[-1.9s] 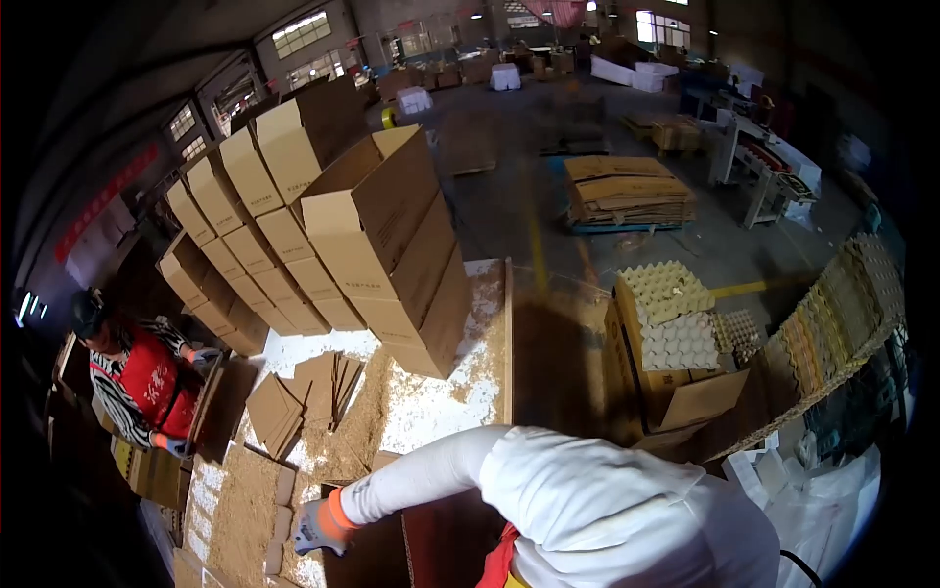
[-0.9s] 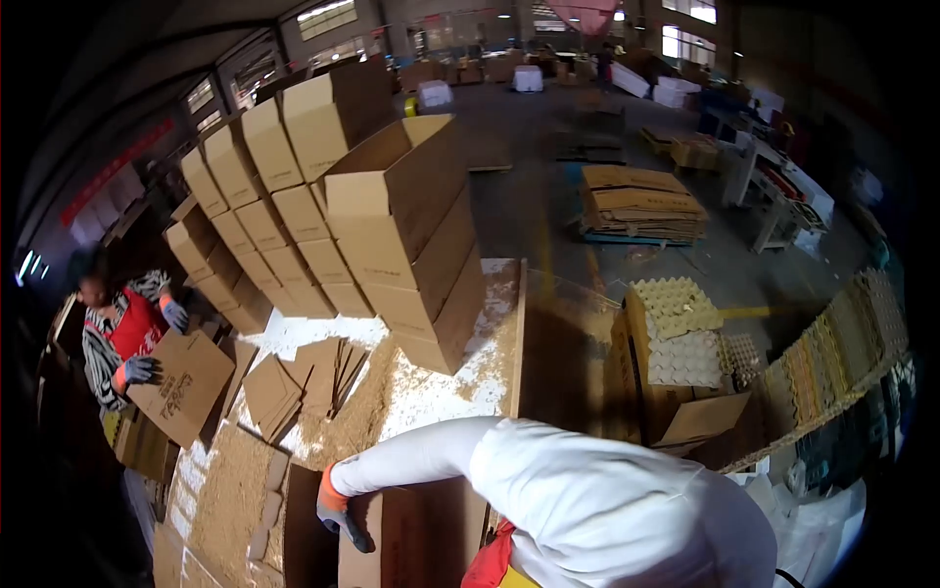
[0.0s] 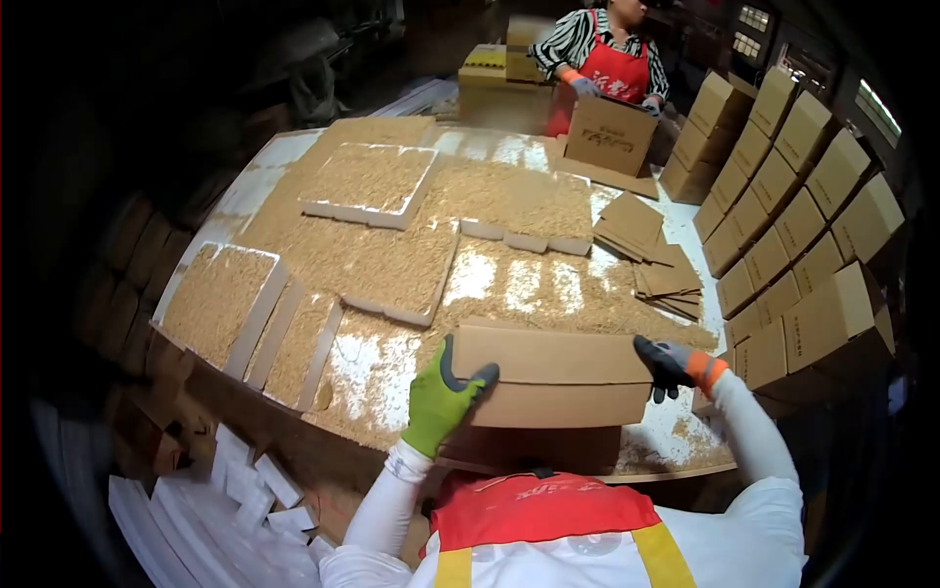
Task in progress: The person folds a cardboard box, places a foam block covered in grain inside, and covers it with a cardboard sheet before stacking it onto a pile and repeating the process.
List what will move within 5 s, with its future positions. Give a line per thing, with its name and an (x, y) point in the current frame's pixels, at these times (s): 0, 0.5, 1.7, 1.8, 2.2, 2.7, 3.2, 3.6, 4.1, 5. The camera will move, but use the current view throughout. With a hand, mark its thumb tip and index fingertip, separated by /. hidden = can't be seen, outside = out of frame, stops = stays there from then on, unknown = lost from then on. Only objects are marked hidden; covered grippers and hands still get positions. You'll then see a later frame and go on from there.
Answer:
brown cardboard box: (546, 385) (490, 431) (492, 387) (492, 392) (432, 403) (510, 392) (500, 380) (500, 380) (497, 375) (506, 432)
grain-covered foam block: (419, 272) (419, 272) (464, 245) (478, 274) (517, 380) (492, 391) (483, 391) (491, 387) (491, 387) hidden
grain-covered foam block: (239, 309) (239, 309) (239, 309) (239, 309) (239, 309) (239, 309) (239, 309) (254, 305) (272, 308) (513, 376)
left hand: (496, 375)/(461, 342) (396, 400)/(387, 387) (403, 353)/(402, 355) (406, 351)/(403, 354) (404, 354)/(408, 344) (438, 372)/(417, 356) (248, 393)/(235, 400) (234, 338)/(235, 355) (251, 363)/(258, 362) (414, 330)/(425, 314)
right hand: (638, 336)/(634, 380) (572, 418)/(571, 390) (505, 238)/(499, 226) (520, 253)/(514, 243) (553, 357)/(539, 326) (511, 361)/(501, 347) (506, 377)/(505, 372) (477, 382)/(469, 351) (530, 342)/(526, 311) (595, 342)/(604, 323)

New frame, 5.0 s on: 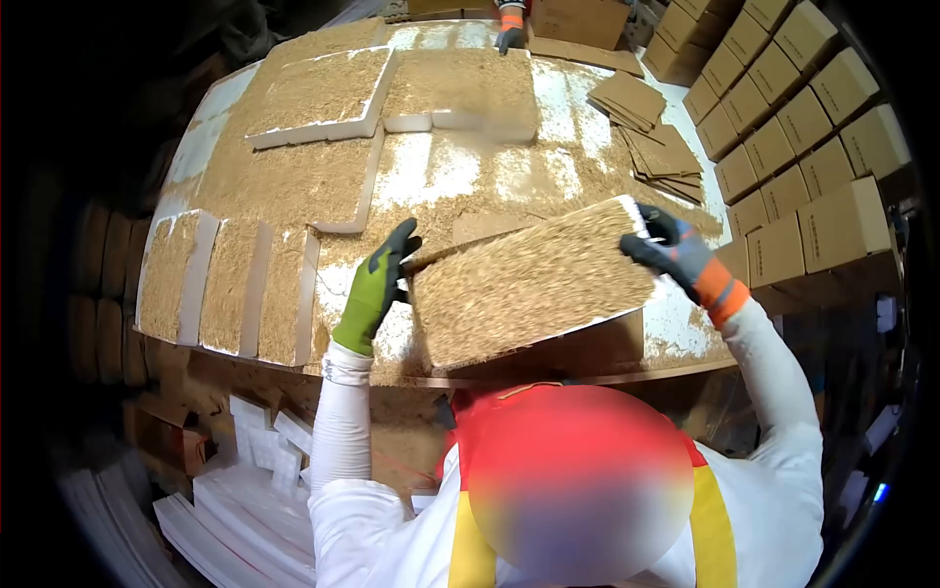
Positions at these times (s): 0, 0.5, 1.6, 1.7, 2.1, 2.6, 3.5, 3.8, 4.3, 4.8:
brown cardboard box: (536, 353) (537, 301) (539, 284) (538, 279) (539, 289) (539, 289) (539, 289) (539, 289) (539, 289) (541, 322)
grain-covered foam block: (529, 282) (532, 290) (532, 290) (532, 290) (532, 290) (532, 290) (532, 290) (532, 290) (532, 290) (488, 300)
cardboard sheet: (662, 153) (662, 153) (660, 162) (655, 165) (591, 154) (546, 192) (518, 203) (527, 214) (537, 234) (542, 326)
left hand: (405, 250)/(413, 227) (440, 271)/(439, 260) (480, 251)/(473, 220) (473, 256)/(475, 222) (542, 189)/(520, 124) (446, 237)/(444, 209) (453, 231)/(446, 212) (462, 239)/(456, 210) (472, 259)/(477, 229) (502, 357)/(495, 355)
right hand: (629, 237)/(631, 213) (624, 209)/(641, 222) (643, 186)/(645, 165) (635, 181)/(636, 171) (592, 125)/(583, 101) (677, 174)/(673, 146) (606, 190)/(610, 169) (602, 208)/(607, 193) (615, 231)/(619, 219) (609, 313)/(609, 313)

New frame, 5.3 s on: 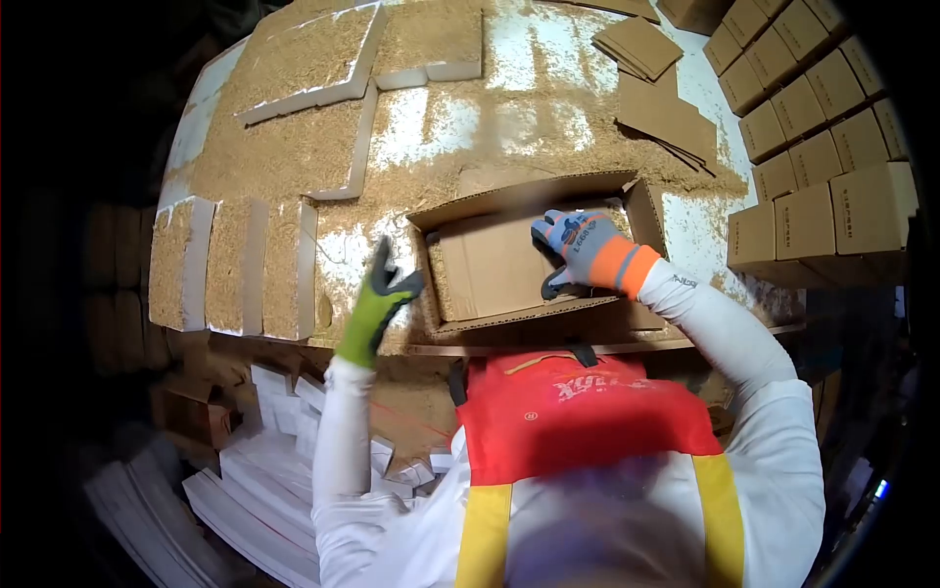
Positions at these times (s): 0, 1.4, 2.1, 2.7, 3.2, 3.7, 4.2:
stack of cardboard boxes: (815, 228) (815, 228) (815, 228) (829, 234) (843, 229) (831, 224) (831, 224)
brown cardboard box: (567, 247) (567, 247) (567, 247) (567, 247) (567, 247) (567, 247) (532, 258)

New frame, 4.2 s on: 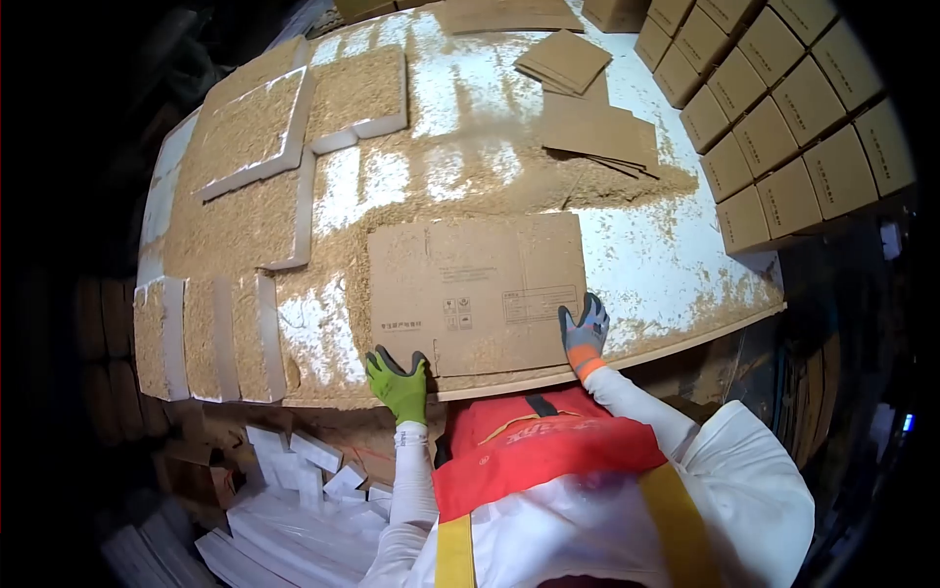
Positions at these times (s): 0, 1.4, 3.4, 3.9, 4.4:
brown cardboard box: (477, 298) (373, 281) (404, 270) (433, 334) (418, 332)
left hand: (415, 358)/(376, 350) (347, 363)/(334, 335) (263, 396)/(238, 325) (315, 379)/(301, 358) (313, 371)/(299, 350)
right hand: (562, 310)/(588, 295) (341, 246)/(342, 217) (491, 318)/(509, 288) (395, 219)/(393, 200) (219, 294)/(236, 284)

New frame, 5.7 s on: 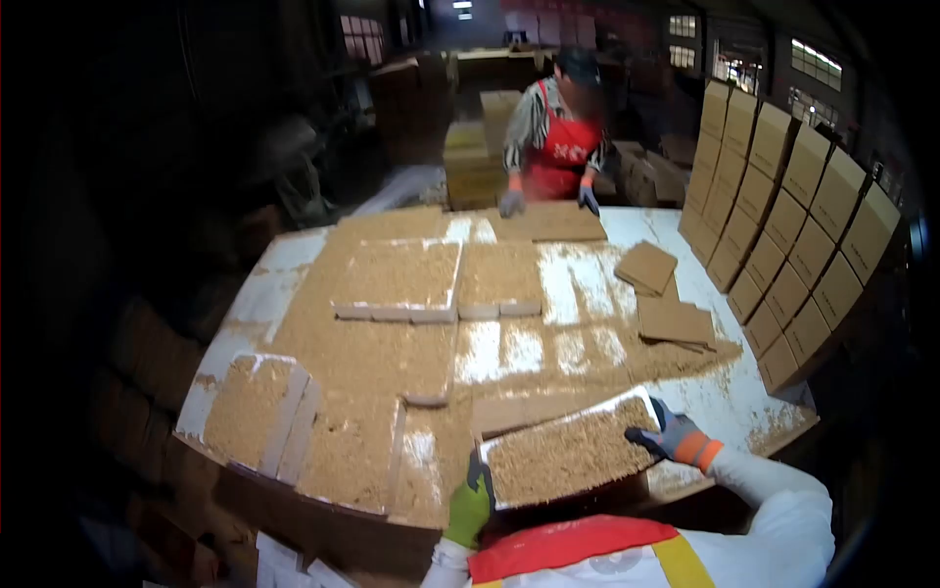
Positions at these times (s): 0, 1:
grain-covered foam block: (570, 451) (547, 461)
left hand: (483, 478)/(475, 461) (362, 486)/(339, 506)
right hand: (631, 437)/(657, 396) (391, 417)/(392, 392)

